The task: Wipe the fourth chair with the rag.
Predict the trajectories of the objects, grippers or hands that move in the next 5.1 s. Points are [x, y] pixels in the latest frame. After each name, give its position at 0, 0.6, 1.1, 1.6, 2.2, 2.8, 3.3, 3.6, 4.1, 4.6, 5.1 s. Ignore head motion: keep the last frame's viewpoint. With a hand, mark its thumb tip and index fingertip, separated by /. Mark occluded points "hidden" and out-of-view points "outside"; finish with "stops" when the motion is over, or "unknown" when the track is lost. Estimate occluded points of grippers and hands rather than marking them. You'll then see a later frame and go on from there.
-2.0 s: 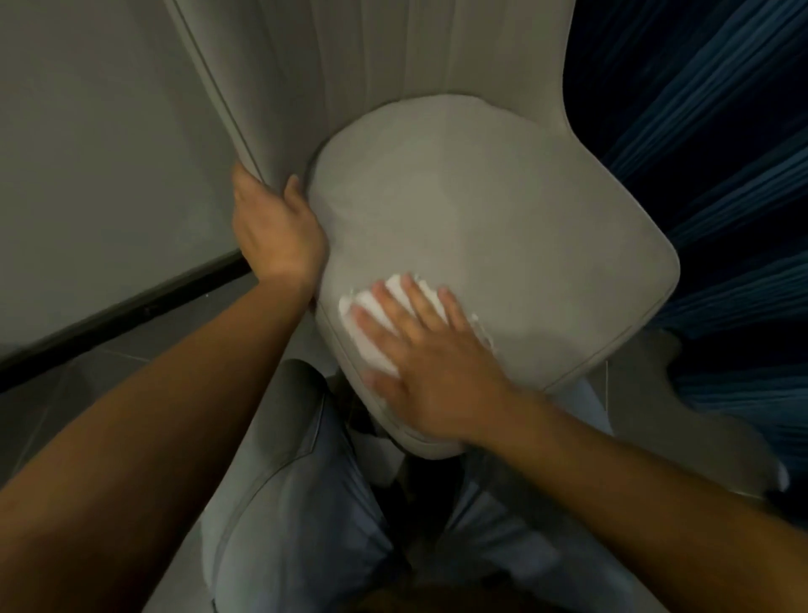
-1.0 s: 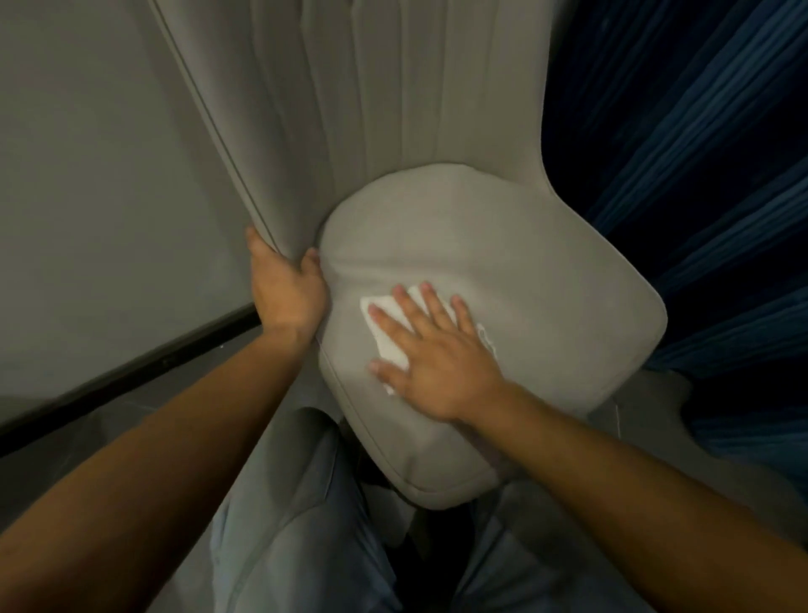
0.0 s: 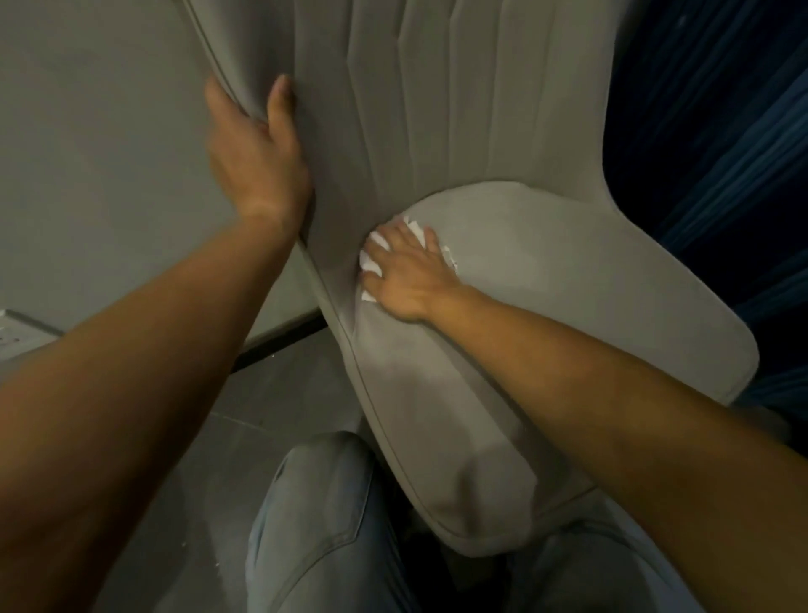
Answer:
white rag: [396, 253] [351, 233] [331, 261] [340, 58] outside outside outside outside outside outside outside
left hand: [275, 77]/[231, 79] [271, 78]/[237, 90] [286, 88]/[253, 91] [301, 99]/[252, 75] [289, 97]/[234, 77] [292, 101]/[234, 84] [292, 102]/[233, 85] [291, 105]/[235, 92] [278, 102]/[234, 92] [280, 102]/[235, 95] [278, 104]/[239, 100]
right hand: [364, 272]/[362, 243] [345, 237]/[362, 196] [331, 237]/[354, 195] [315, 27]/outside outside outside outside outside outside outside outside

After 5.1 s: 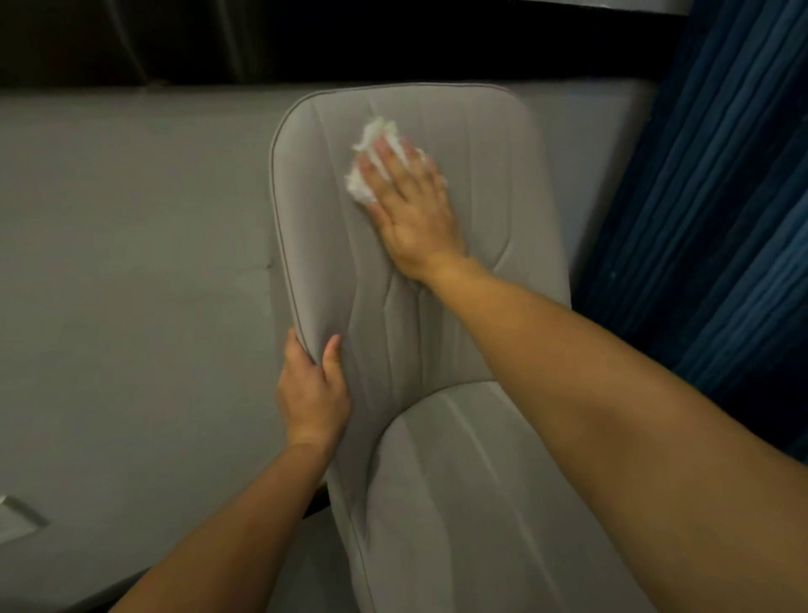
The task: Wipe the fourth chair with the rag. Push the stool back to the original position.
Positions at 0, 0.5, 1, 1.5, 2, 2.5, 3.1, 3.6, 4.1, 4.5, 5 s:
white rag: [385, 164] [465, 206] [378, 334] [480, 310] [399, 293] [426, 361] [450, 402] [463, 403] [468, 438] [285, 234] hidden
left hand: [330, 339]/[298, 331] [332, 338]/[296, 331] [327, 336]/[297, 325] [326, 338]/[296, 329] [326, 336]/[298, 328] [328, 337]/[292, 331] [387, 408]/[337, 353] [455, 463]/[419, 422] [383, 509]/[342, 435] outside unknown
right hand: [370, 200]/[368, 157] [425, 223]/[458, 199] [388, 368]/[369, 329] [493, 343]/[467, 301] [387, 341]/[392, 283] [440, 394]/[420, 353] [435, 424]/[438, 393] [453, 416]/[461, 393] [466, 435]/[482, 436] [247, 208]/[323, 255] unknown

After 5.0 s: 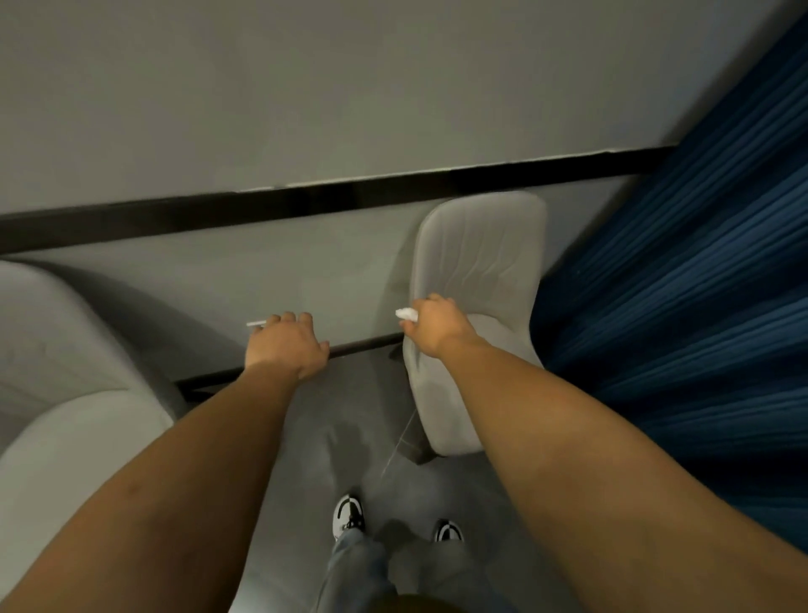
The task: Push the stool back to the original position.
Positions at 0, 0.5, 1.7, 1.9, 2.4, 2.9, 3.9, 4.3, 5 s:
white rag: [408, 315] [425, 343] outside outside outside outside outside hidden hidden
left hand: [325, 338]/[303, 324] [325, 403]/[291, 393] outside outside outside outside unknown
right hand: [407, 316]/[419, 312] [426, 347]/[433, 340] outside outside outside outside unknown

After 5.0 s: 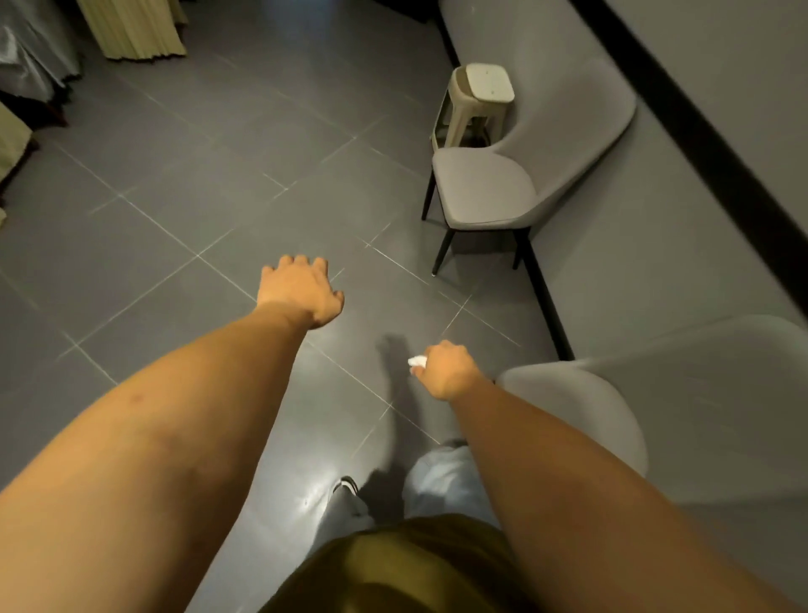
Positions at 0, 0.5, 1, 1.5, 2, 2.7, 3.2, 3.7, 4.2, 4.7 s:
white rag: [418, 361] [416, 201] [419, 117] [401, 87] [393, 26] outside outside outside outside [491, 12]
left hand: [338, 288]/[317, 270] [354, 186]/[335, 175] [374, 105]/[356, 101] [353, 21]/[341, 20] outside outside outside outside outside outside
right hand: [418, 363]/[433, 364] [420, 198]/[424, 206] [421, 113]/[430, 123] [402, 84]/[409, 94] [395, 20]/[401, 32] outside outside/[443, 2] outside/[470, 6] outside/[483, 7] [491, 10]/[490, 19]

